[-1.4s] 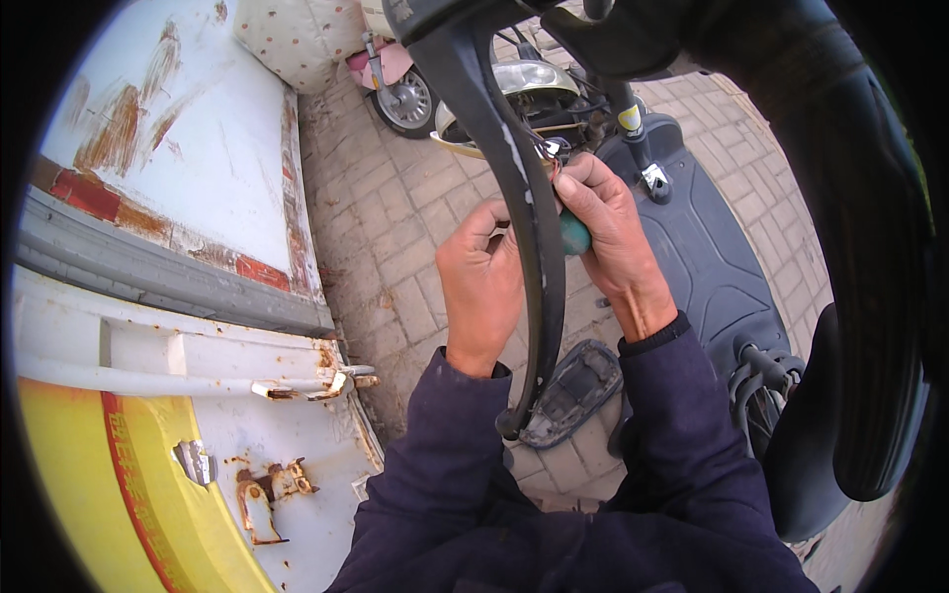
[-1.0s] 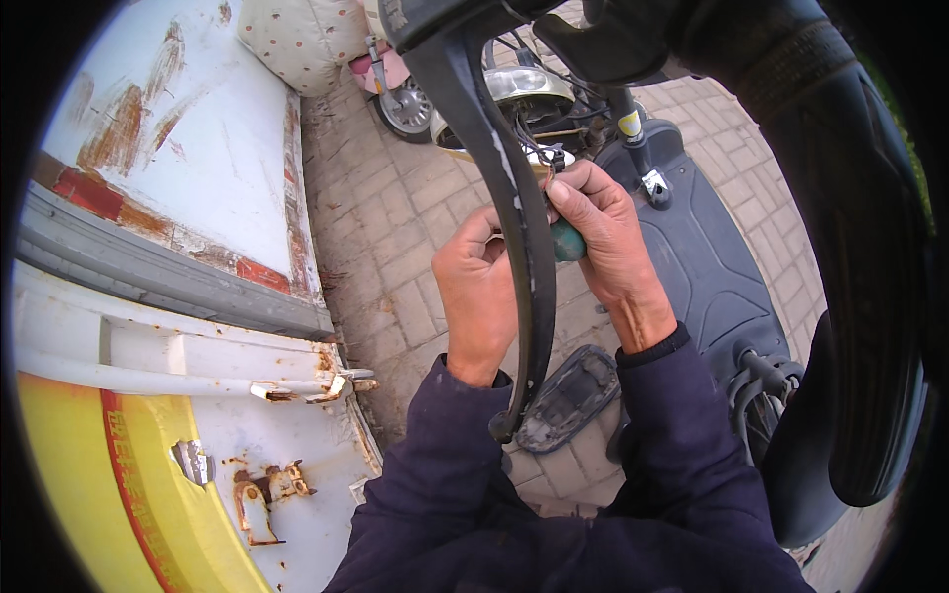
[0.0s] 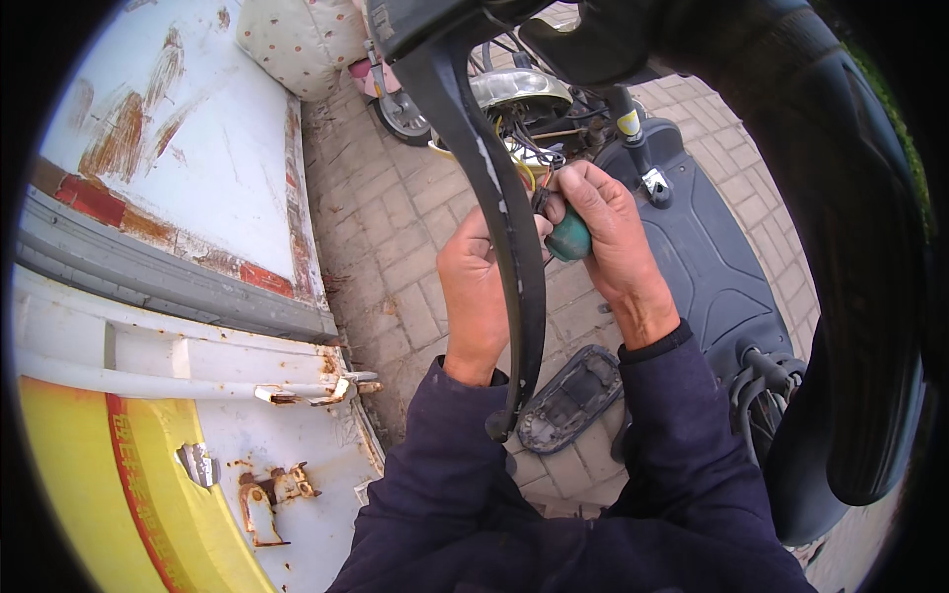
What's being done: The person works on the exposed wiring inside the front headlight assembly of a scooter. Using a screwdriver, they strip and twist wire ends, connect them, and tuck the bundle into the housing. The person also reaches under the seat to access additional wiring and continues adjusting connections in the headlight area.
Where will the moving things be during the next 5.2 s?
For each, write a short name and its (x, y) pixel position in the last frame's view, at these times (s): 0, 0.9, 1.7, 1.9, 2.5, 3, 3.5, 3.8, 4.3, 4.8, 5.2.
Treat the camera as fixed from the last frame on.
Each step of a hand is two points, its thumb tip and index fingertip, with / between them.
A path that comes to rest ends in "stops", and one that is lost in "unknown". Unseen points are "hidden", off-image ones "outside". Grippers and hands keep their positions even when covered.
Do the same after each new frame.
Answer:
green-handled screwdriver: (566, 237) (563, 252) (628, 252) (620, 262) (632, 238) (648, 238) (615, 248) (573, 251) (581, 255) (589, 260) (584, 270)
bundle of colored headlight wires: (541, 184) (526, 198) (572, 184) (565, 188) (570, 184) (574, 187) (553, 194) (527, 205) (511, 216) (505, 213) (514, 191)
scooter headlight housing with chrome rim: (515, 110) (495, 125) (507, 114) (509, 113) (510, 109) (503, 110) (499, 116) (480, 129) (473, 127) (461, 133) (461, 133)
left hand: (534, 222)/(530, 204) (550, 229)/(540, 224) (511, 183)/(486, 155) (520, 173)/(481, 154) (506, 171)/(480, 182) (475, 161)/(451, 187) (461, 170)/(437, 173) (511, 177)/(488, 175) (507, 180)/(480, 177) (496, 196)/(484, 195) (528, 218)/(516, 225)
right hand: (563, 177)/(549, 191) (566, 179)/(549, 188) (632, 162)/(620, 189) (625, 169)/(613, 202) (627, 149)/(619, 180) (638, 155)/(624, 173) (579, 189)/(568, 163) (545, 234)/(525, 202) (520, 277)/(518, 272) (522, 246)/(519, 208) (540, 187)/(534, 183)

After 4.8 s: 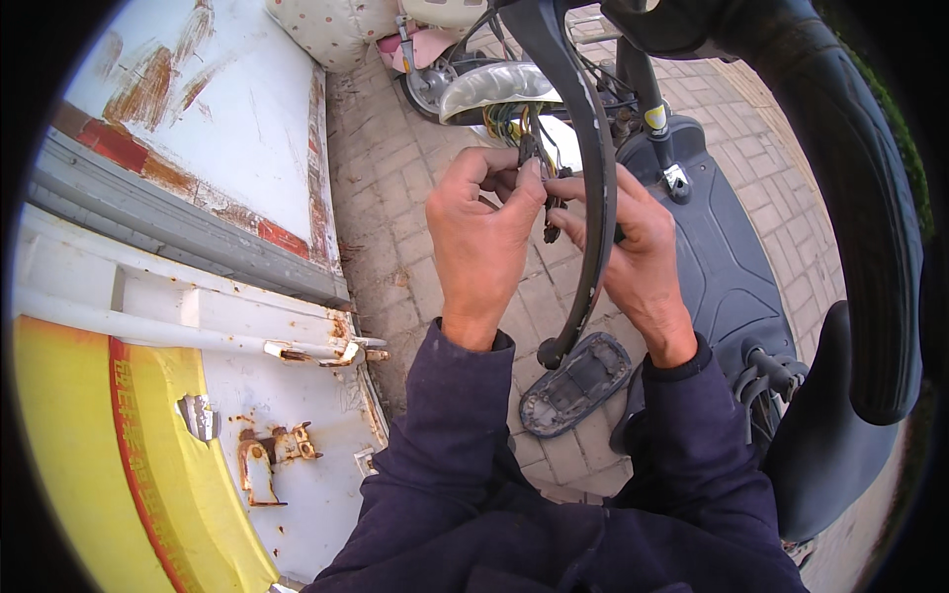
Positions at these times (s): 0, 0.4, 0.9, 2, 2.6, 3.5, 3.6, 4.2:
green-handled screwdriver: (618, 234) (614, 242) (627, 215) (610, 233) (691, 537) hidden hidden hidden
bundle of colored headlight wires: (543, 181) (552, 163) (579, 169) (536, 201) (469, 169) (495, 175) (510, 185) (530, 174)
scooter headlight housing with chrome rim: (512, 102) (512, 102) (548, 96) (539, 90) (545, 122) (545, 122) (545, 122) (539, 110)
left hand: (536, 164)/(524, 163) (562, 190)/(550, 195) (578, 168)/(566, 172) (521, 153)/(516, 152) (469, 104)/(462, 125) (487, 117)/(489, 136) (500, 125)/(506, 140) (504, 144)/(520, 140)
right hand: (555, 215)/(556, 178) (579, 159)/(571, 157) (600, 144)/(592, 150) (600, 147)/(573, 147) (711, 506)/(692, 497) (632, 536)/(627, 533) (626, 531)/(621, 531) (634, 518)/(631, 519)

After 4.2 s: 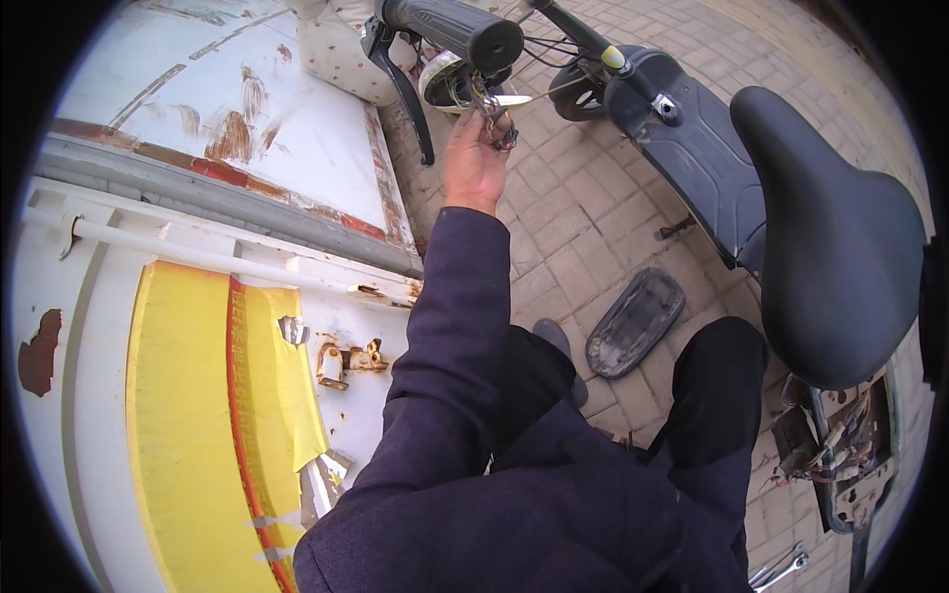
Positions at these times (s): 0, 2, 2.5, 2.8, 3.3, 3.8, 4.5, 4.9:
bundle of colored headlight wires: (497, 125) (477, 104) (514, 85) (499, 86) (485, 79) (483, 93) (482, 65) (484, 71)
scooter headlight housing with chrome rim: (463, 82) (442, 88) (465, 61) (449, 52) (449, 43) (458, 57) (456, 45) (457, 48)
left hand: (471, 111)/(482, 105) (499, 103)/(493, 108) (451, 81)/(416, 72) (453, 59)/(429, 51) (436, 43)/(419, 55) (453, 61)/(444, 68) (462, 62)/(467, 64) (477, 79)/(467, 77)
right hand: (718, 473)/(715, 475) (462, 104)/(477, 81) (487, 55)/(495, 58) (482, 71)/(491, 67) (478, 66)/(486, 59) (475, 83)/(472, 69) (472, 53)/(487, 53) (490, 62)/(498, 67)

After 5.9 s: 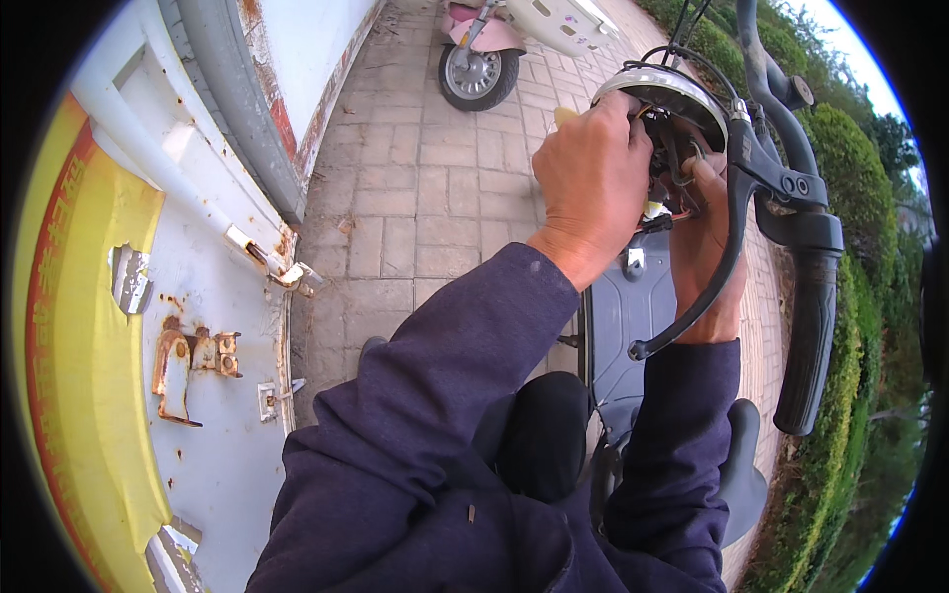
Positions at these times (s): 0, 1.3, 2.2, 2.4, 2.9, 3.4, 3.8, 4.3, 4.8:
bundle of colored headlight wires: (664, 175) (624, 179) (631, 199) (627, 200) (595, 218) (568, 207) stops
scooter headlight housing with chrome rim: (663, 116) (641, 123) (648, 151) (648, 151) (620, 157) (568, 163) (586, 128) stops
left hand: (636, 127)/(626, 120) (621, 127)/(631, 134) (607, 157)/(604, 150) (607, 157)/(601, 150) (586, 187)/(588, 186) (548, 159)/(556, 156) (542, 226)/(548, 231) (602, 378)/(581, 377) (600, 379)/(585, 379)
right hand: (709, 181)/(712, 178) (651, 180)/(646, 180) (671, 198)/(670, 201) (675, 203)/(665, 203) (623, 198)/(619, 187) (544, 374)/(564, 340) (603, 516)/(604, 502) (558, 500)/(564, 490) (551, 500)/(559, 491)

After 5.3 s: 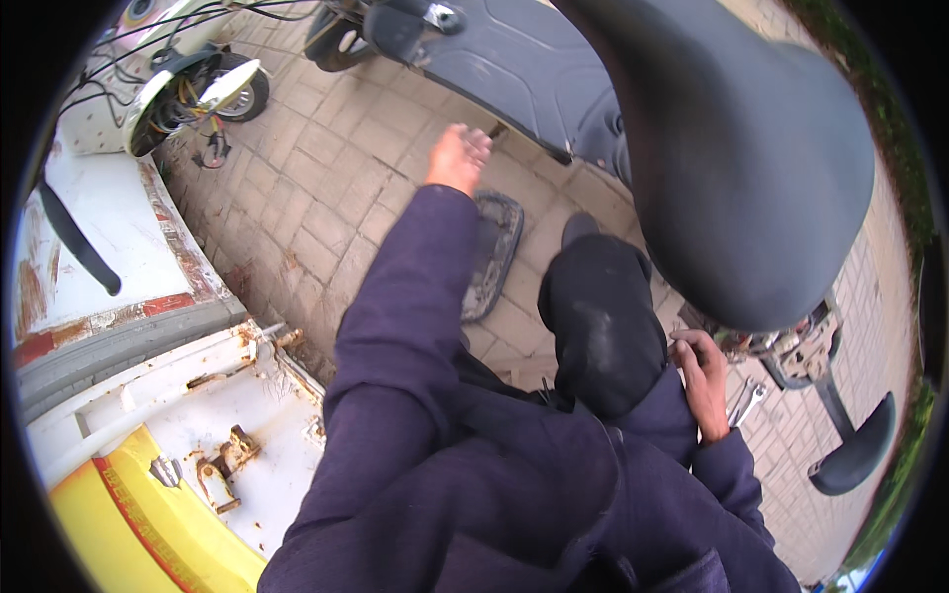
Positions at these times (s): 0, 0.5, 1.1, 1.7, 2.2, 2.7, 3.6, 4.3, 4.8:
left hand: (457, 124)/(466, 127) (415, 176)/(421, 173) (396, 229)/(399, 229) (427, 272)/(431, 270) (555, 186)/(556, 172) (669, 218)/(667, 195) (729, 231)/(736, 212) (703, 237)/(718, 228) (701, 257)/(727, 233)
right hand: (683, 347)/(674, 344) (619, 384)/(628, 382) (570, 390)/(575, 373) (571, 384)/(582, 386) (586, 382)/(591, 380) (609, 382)/(613, 380) (611, 385)/(615, 386) (613, 385)/(614, 390) (593, 386)/(595, 388)

